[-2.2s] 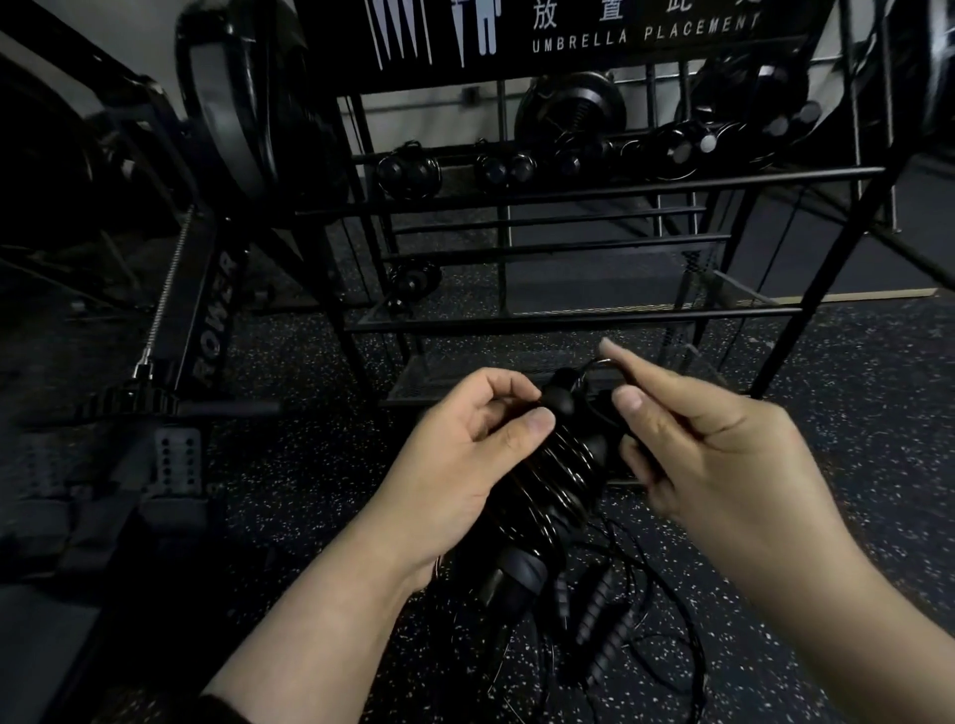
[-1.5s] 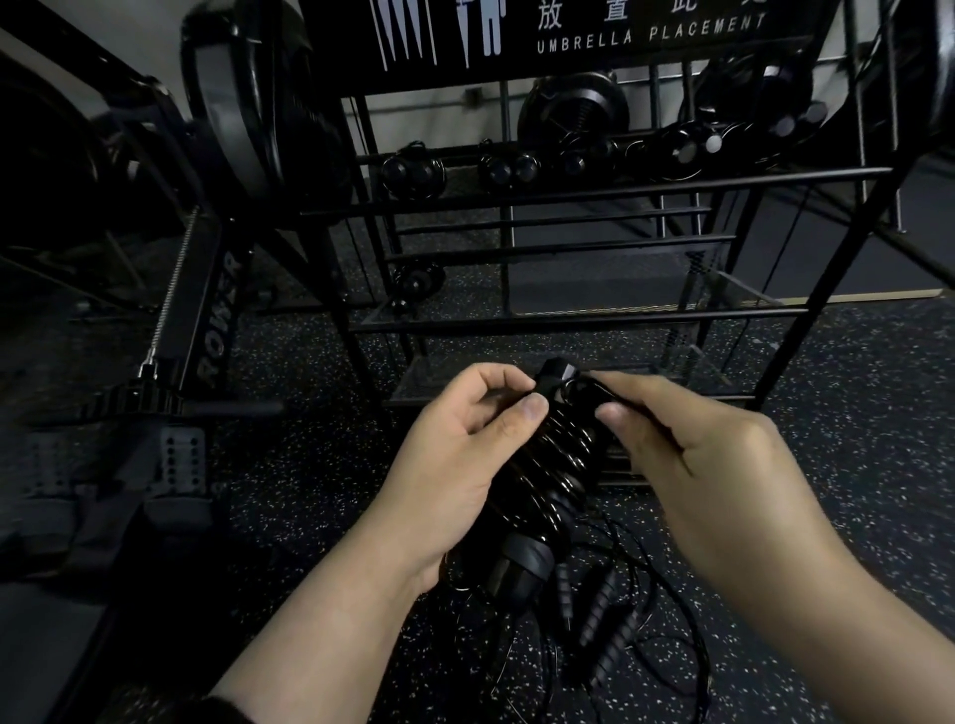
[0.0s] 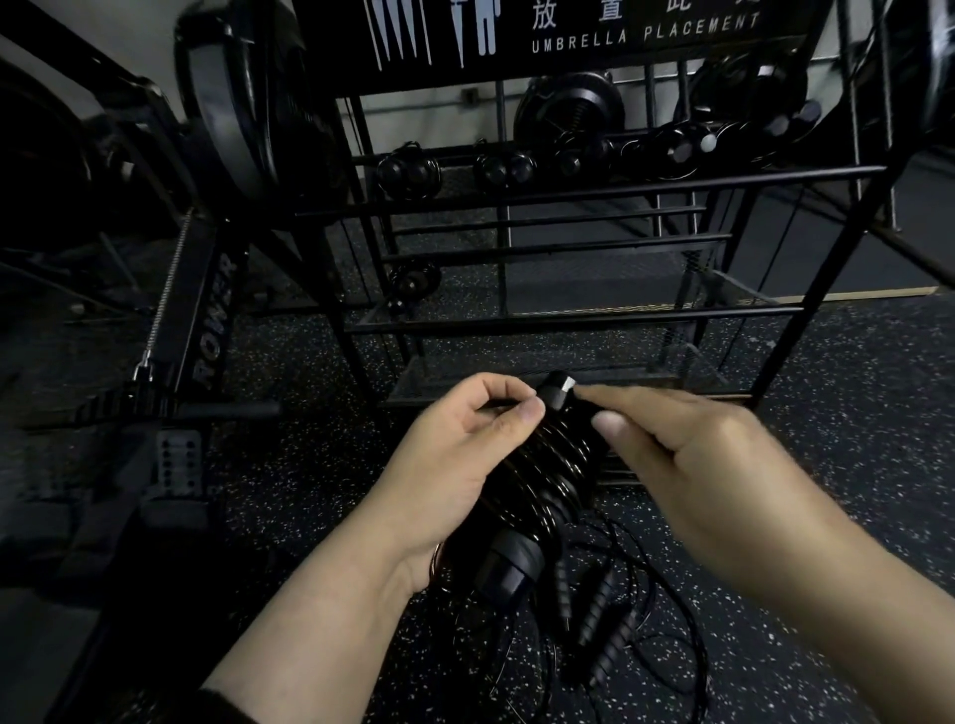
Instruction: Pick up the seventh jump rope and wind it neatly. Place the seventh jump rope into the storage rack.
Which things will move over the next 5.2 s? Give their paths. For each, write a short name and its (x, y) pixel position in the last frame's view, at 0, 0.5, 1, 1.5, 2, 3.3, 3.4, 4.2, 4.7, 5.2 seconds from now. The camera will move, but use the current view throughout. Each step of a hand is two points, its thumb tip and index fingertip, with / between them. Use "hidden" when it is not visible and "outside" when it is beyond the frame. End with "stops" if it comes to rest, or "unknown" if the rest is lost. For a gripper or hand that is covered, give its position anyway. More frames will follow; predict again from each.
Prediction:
black jump rope with glossy cord: (537, 485) (527, 497) (525, 504) (526, 496) (511, 512) (546, 474) (542, 430) (523, 438) (477, 380) (462, 275)
left hand: (544, 410)/(547, 401) (543, 420)/(544, 416) (538, 433)/(539, 429) (538, 424)/(540, 418) (535, 436)/(532, 431) (472, 366)/(493, 374) (415, 350)/(440, 369) (518, 395)/(520, 392) (386, 304)/(416, 330) (340, 302)/(358, 308)
right hand: (603, 422)/(561, 377) (600, 453)/(557, 432) (574, 460)/(559, 445) (578, 450)/(573, 450) (566, 481)/(541, 475) (617, 404)/(590, 417) (641, 392)/(614, 398) (545, 451)/(532, 443) (483, 384)/(476, 385) (453, 256)/(457, 267)

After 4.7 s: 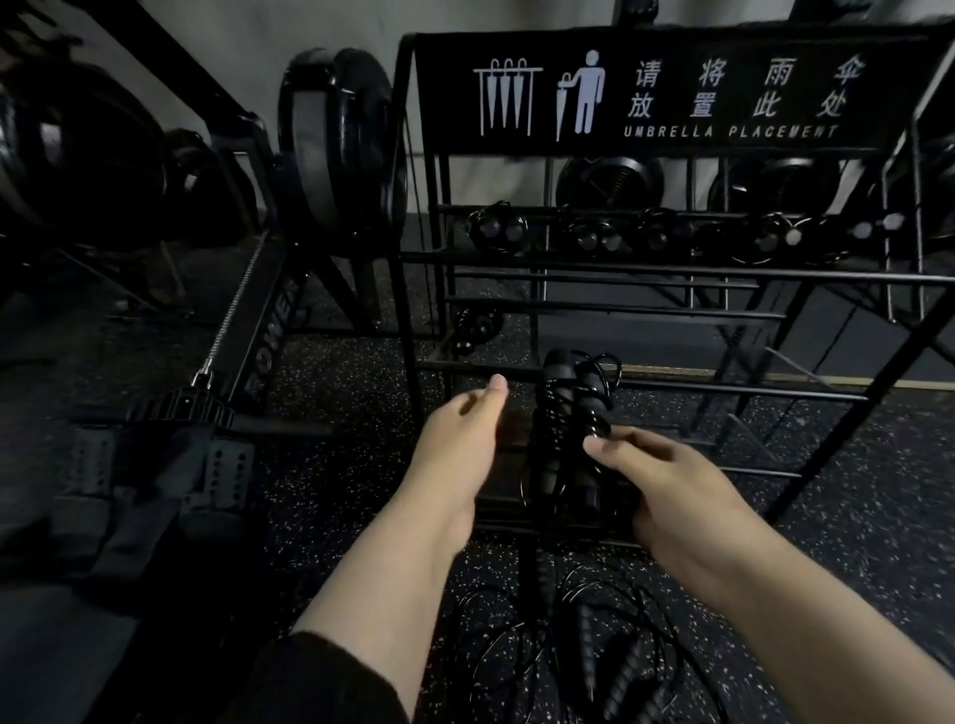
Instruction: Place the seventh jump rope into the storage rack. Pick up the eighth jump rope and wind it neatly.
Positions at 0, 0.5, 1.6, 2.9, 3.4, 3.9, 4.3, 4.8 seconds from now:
black jump rope with glossy cord: (571, 436) (539, 328) stops
black jump rope with ribbed foam handles: (634, 684) (634, 684) (634, 684) (634, 684) (644, 656) (653, 634) (842, 674) outside
left hand: (508, 357)/(512, 379) (432, 342)/(446, 349) (464, 354)/(476, 363) (590, 618)/(579, 639) (584, 626)/(574, 647) (575, 608)/(579, 612) (638, 601)/(645, 568) (740, 632)/(697, 531)
right hand: (587, 443)/(575, 441) (536, 309)/(536, 319) (581, 283)/(583, 305) (609, 714)/(619, 659) (625, 716)/(640, 711) (631, 680)/(639, 679) (669, 585)/(692, 596) (888, 541)/(943, 575)

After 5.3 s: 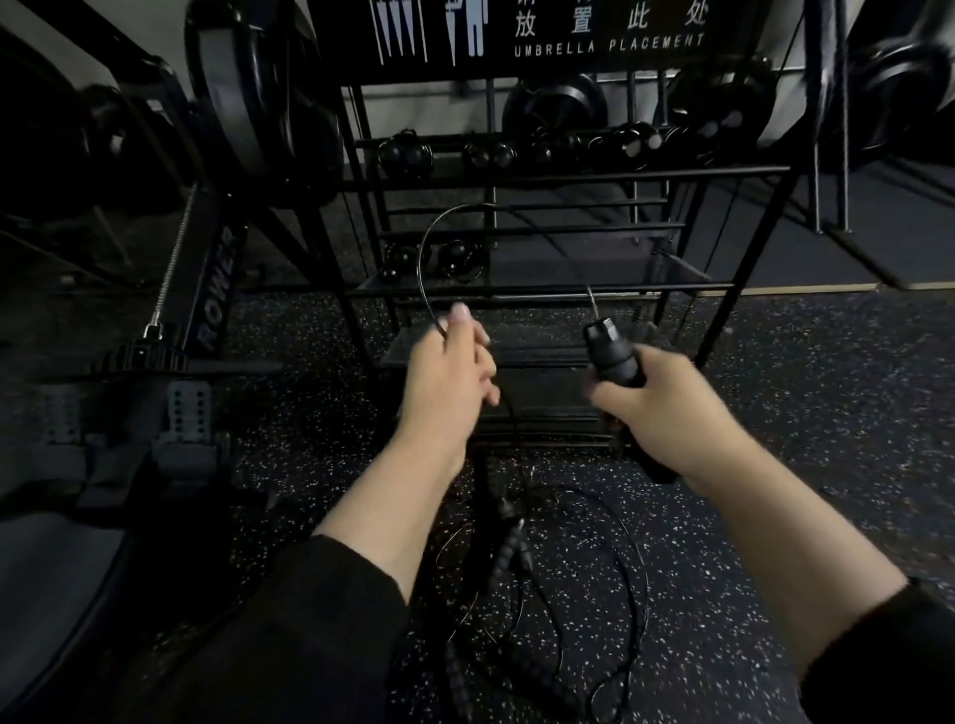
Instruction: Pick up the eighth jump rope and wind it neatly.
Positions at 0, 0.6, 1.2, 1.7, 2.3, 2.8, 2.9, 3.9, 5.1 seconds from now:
black jump rope with ribbed foam handles: (627, 391) (496, 402) (591, 296) (625, 301) (541, 365) (560, 360) (580, 359) (516, 386) (518, 391)
left hand: (460, 310)/(488, 347) (371, 228)/(426, 247) (518, 400)/(527, 420) (478, 325)/(490, 355) (367, 235)/(399, 264) (477, 329)/(486, 278) (485, 361)/(499, 324) (462, 324)/(483, 325) (453, 379)/(488, 367)
right hand: (584, 390)/(587, 381) (483, 409)/(487, 400) (556, 268)/(559, 258) (590, 258)/(595, 256) (528, 359)/(538, 351) (551, 341)/(561, 339) (571, 332)/(581, 330) (492, 366)/(493, 366) (492, 370)/(496, 368)

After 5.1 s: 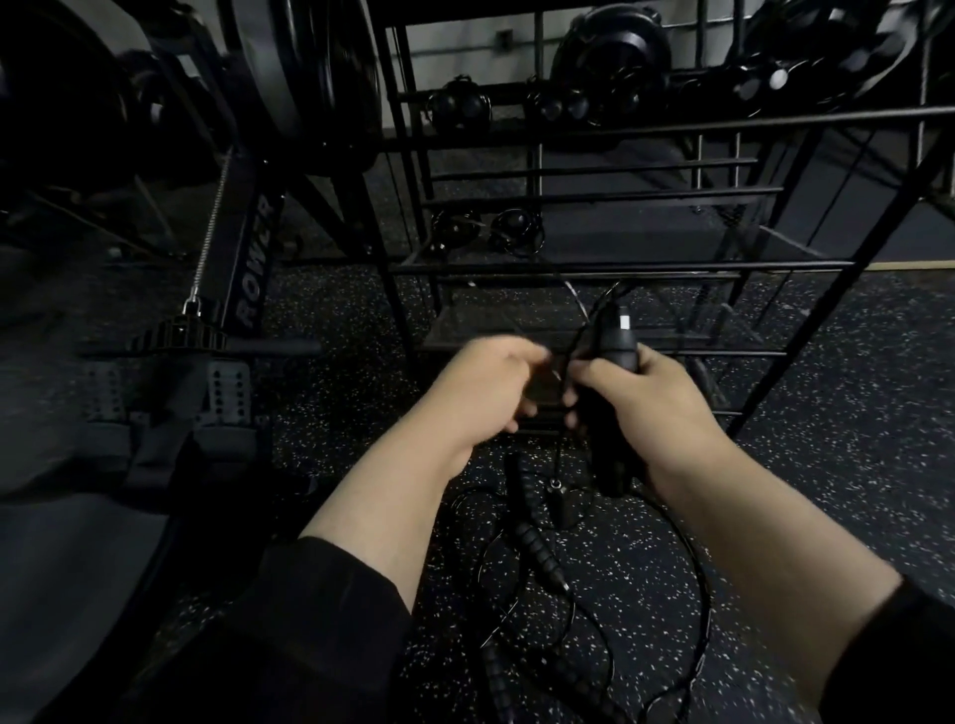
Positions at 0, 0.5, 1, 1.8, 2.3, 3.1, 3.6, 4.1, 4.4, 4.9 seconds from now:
black jump rope with ribbed foam handles: (612, 400) (684, 352) (603, 450) (604, 480) (606, 467) (600, 450) (620, 458) (670, 451) (691, 425) (668, 412)
left hand: (520, 376)/(560, 363) (577, 454)/(578, 464) (498, 339)/(521, 364) (474, 407)/(500, 393) (357, 301)/(395, 280) (361, 303)/(394, 260) (531, 359)/(532, 365) (586, 372)/(618, 371) (623, 353)/(642, 394) (500, 347)/(519, 350)
right hand: (569, 368)/(573, 365) (647, 296)/(662, 304) (598, 423)/(611, 439) (692, 463)/(703, 462) (772, 482)/(792, 486) (756, 445)/(786, 466) (757, 375)/(780, 432) (753, 361)/(752, 402) (855, 269)/(824, 292) (758, 322)/(755, 342)

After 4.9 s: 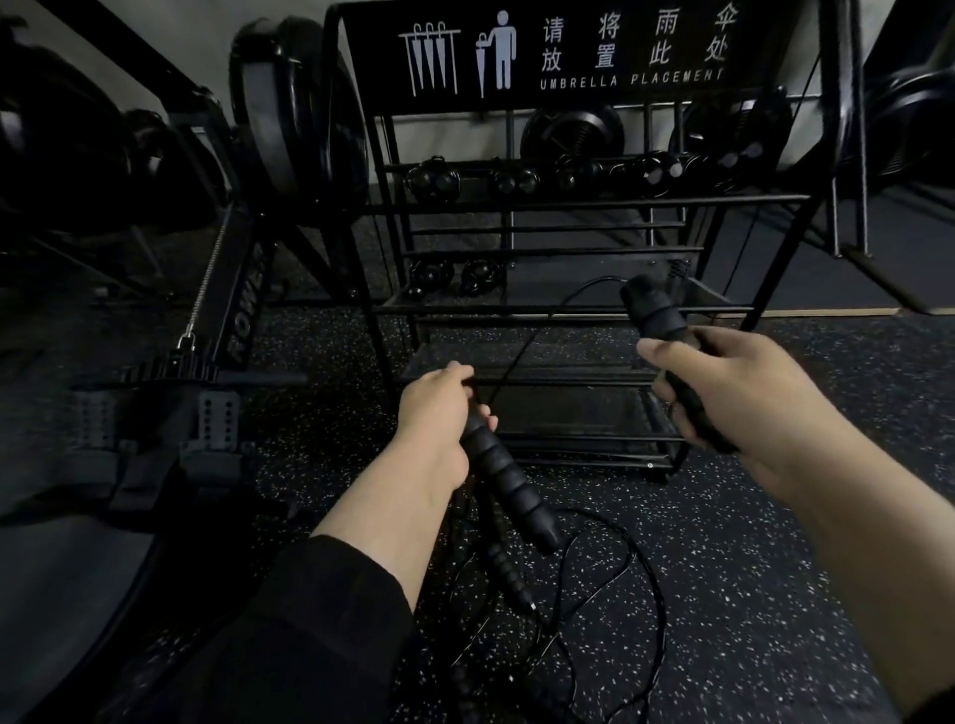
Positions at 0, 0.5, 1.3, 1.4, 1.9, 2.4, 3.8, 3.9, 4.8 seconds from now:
black jump rope with ribbed foam handles: (589, 418) (553, 472) (554, 448) (549, 444) (537, 417) (547, 404) (529, 474) (531, 457) (562, 428)
left hand: (462, 370)/(478, 373) (471, 363)/(505, 372) (546, 360)/(548, 367) (545, 361)/(542, 366) (486, 321)/(510, 348) (459, 326)/(497, 337) (553, 433)/(521, 428) (568, 400)/(532, 414) (532, 431)/(539, 436)
right hand: (641, 346)/(644, 361) (520, 430)/(513, 448) (535, 424)/(523, 428) (544, 409)/(518, 427) (552, 394)/(506, 431) (567, 380)/(504, 406) (554, 478)/(538, 484) (561, 454)/(536, 466) (580, 398)/(551, 437)

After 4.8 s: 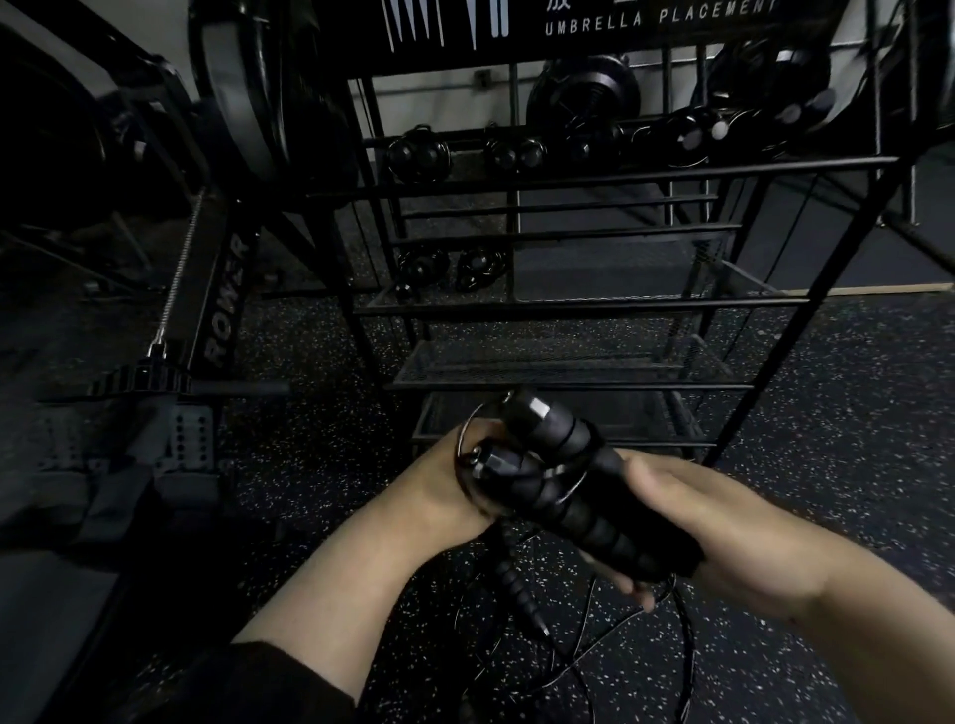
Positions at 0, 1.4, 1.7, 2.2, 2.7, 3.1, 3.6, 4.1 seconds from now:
black jump rope with ribbed foam handles: (579, 490) (592, 493) (605, 478) (640, 447) (649, 432) (644, 400) (728, 339) (641, 392)
left hand: (539, 477)/(549, 492) (544, 435)/(552, 427) (446, 408)/(430, 329) (444, 407)/(418, 358) (511, 373)/(540, 404) (544, 436)/(557, 396) (429, 463)/(456, 447) (549, 375)/(517, 309)
right hand: (606, 472)/(564, 512) (579, 492)/(624, 532) (587, 475)/(637, 520) (636, 412)/(622, 468) (660, 392)/(602, 436) (673, 376)/(595, 388) (755, 323)/(673, 318) (675, 372)/(588, 393)

